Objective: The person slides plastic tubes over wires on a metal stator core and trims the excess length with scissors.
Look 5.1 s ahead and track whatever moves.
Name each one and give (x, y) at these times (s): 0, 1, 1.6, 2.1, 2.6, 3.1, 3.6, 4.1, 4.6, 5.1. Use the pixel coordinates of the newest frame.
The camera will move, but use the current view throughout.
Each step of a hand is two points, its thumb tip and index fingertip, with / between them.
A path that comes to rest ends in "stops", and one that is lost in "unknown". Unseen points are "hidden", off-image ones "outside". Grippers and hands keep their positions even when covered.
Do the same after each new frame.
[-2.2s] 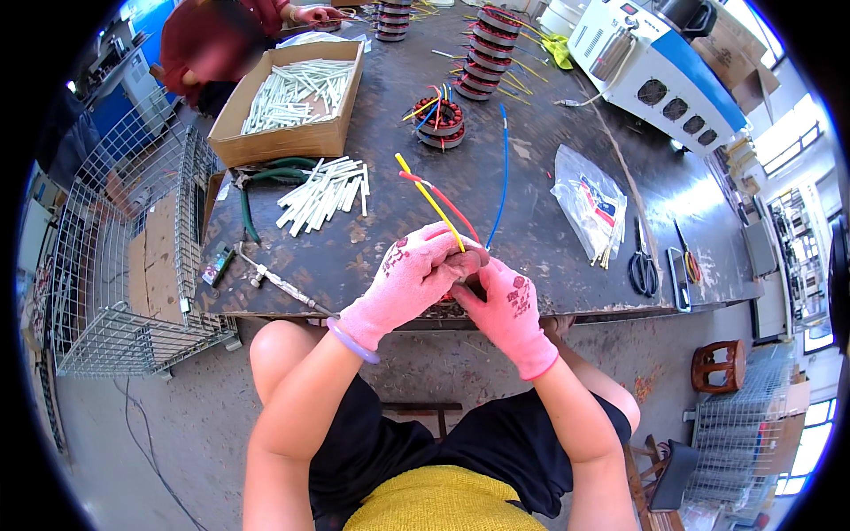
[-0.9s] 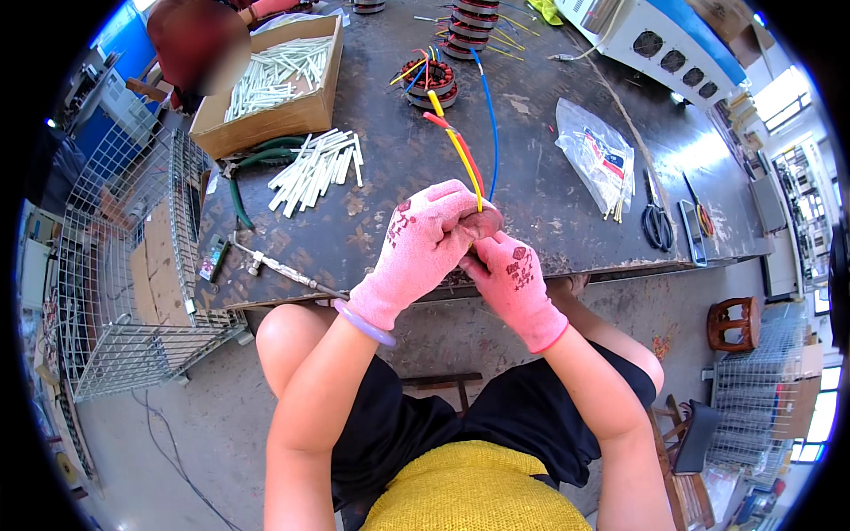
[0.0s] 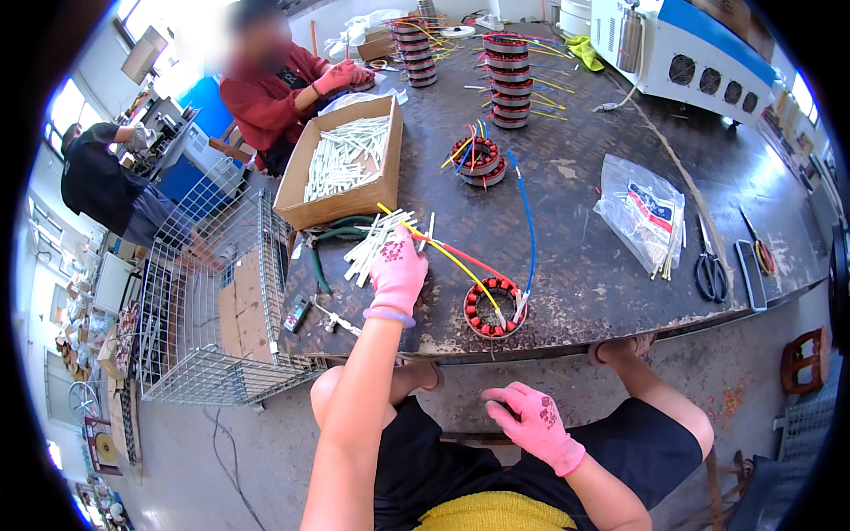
short white sleeve tube: hidden hidden hidden hidden hidden (502, 380) (500, 372) (522, 379) stops
left hand: (421, 255)/(405, 243) (396, 260)/(404, 232) (401, 262)/(410, 232) (399, 245)/(405, 230) (454, 414)/(457, 402) (472, 331)/(488, 313) (473, 337)/(494, 316) (485, 350)/(497, 320) (483, 358)/(495, 324) (486, 358)/(496, 324)
right hand: (491, 411)/(488, 398) (465, 396)/(463, 387) (404, 300)/(423, 277) (401, 343)/(409, 318) (465, 421)/(466, 406) (504, 391)/(502, 393) (503, 384)/(499, 385) (521, 392)/(517, 386) stops

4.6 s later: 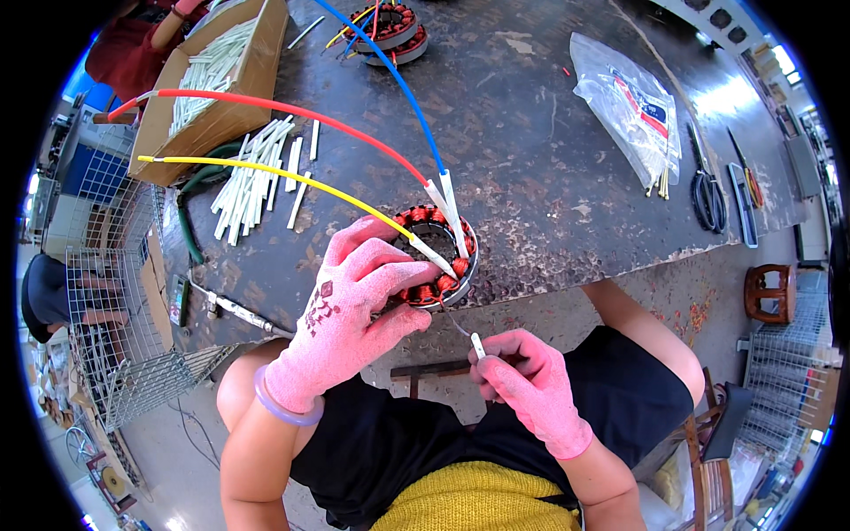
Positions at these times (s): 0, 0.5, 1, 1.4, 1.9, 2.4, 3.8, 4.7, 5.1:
stator core with red coils and yellow, red and blue wires: (436, 256) (435, 257) (436, 258) (437, 261) (437, 250) (437, 251) (415, 241) (416, 251) (418, 247)
short white sleeve tube: (478, 346) (475, 348) (474, 346) (456, 323) (454, 308) (455, 302) hidden hidden hidden
left hand: (416, 324)/(426, 274) (420, 325)/(428, 274) (420, 326)/(432, 276) (423, 320)/(441, 286) (434, 315)/(441, 277) (440, 315)/(441, 279) (409, 283)/(421, 192) (423, 296)/(405, 276) (420, 303)/(412, 281)
right hand: (483, 366)/(476, 356) (480, 367)/(472, 357) (480, 364)/(472, 350) (471, 337)/(472, 324) (456, 329)/(464, 306) (461, 316)/(464, 312) (408, 297)/(447, 249) (434, 273)/(428, 258) (443, 270)/(432, 260)

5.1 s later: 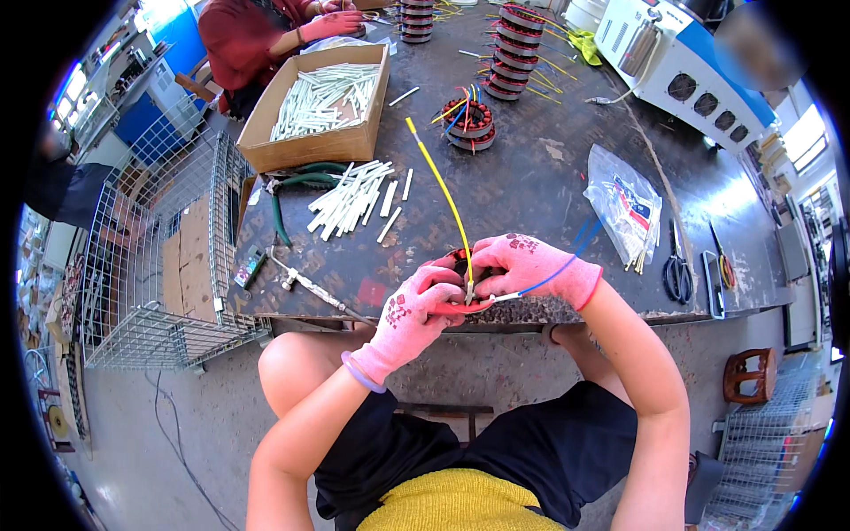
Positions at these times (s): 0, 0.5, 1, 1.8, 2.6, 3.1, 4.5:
white cable tie: hidden hidden hidden hidden (638, 256) (626, 270) (501, 347)
left hand: (458, 319)/(461, 298) (455, 313)/(465, 293) (449, 328)/(447, 304) (444, 305)/(443, 302) (460, 303)/(470, 290) (471, 302)/(474, 291) (469, 305)/(475, 292)
right hand: (482, 295)/(475, 289) (501, 278)/(493, 264) (468, 305)/(471, 292) (471, 318)/(469, 298) (629, 275)/(628, 269) (603, 317)/(613, 291) (505, 400)/(510, 400)

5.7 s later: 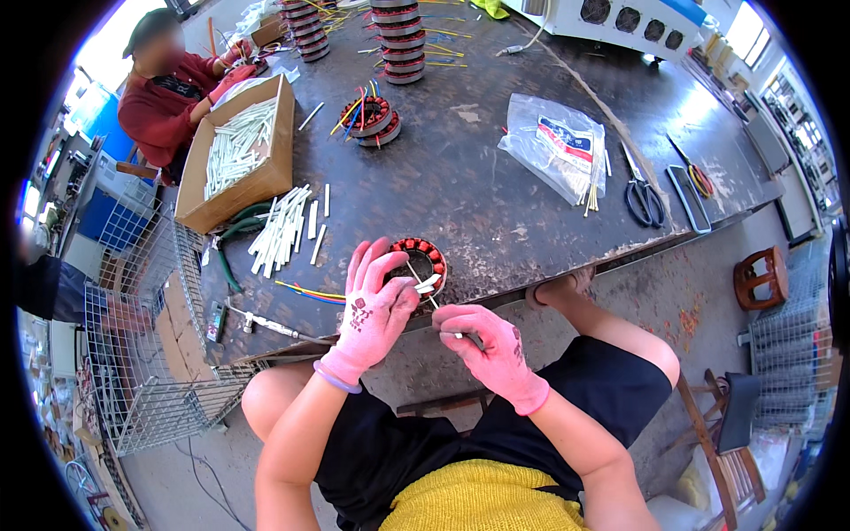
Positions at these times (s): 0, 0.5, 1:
left hand: (411, 298)/(412, 281) (412, 300)/(426, 276) (417, 301)/(431, 279)
right hand: (443, 342)/(446, 330) (442, 315)/(432, 315) (438, 312)/(431, 320)

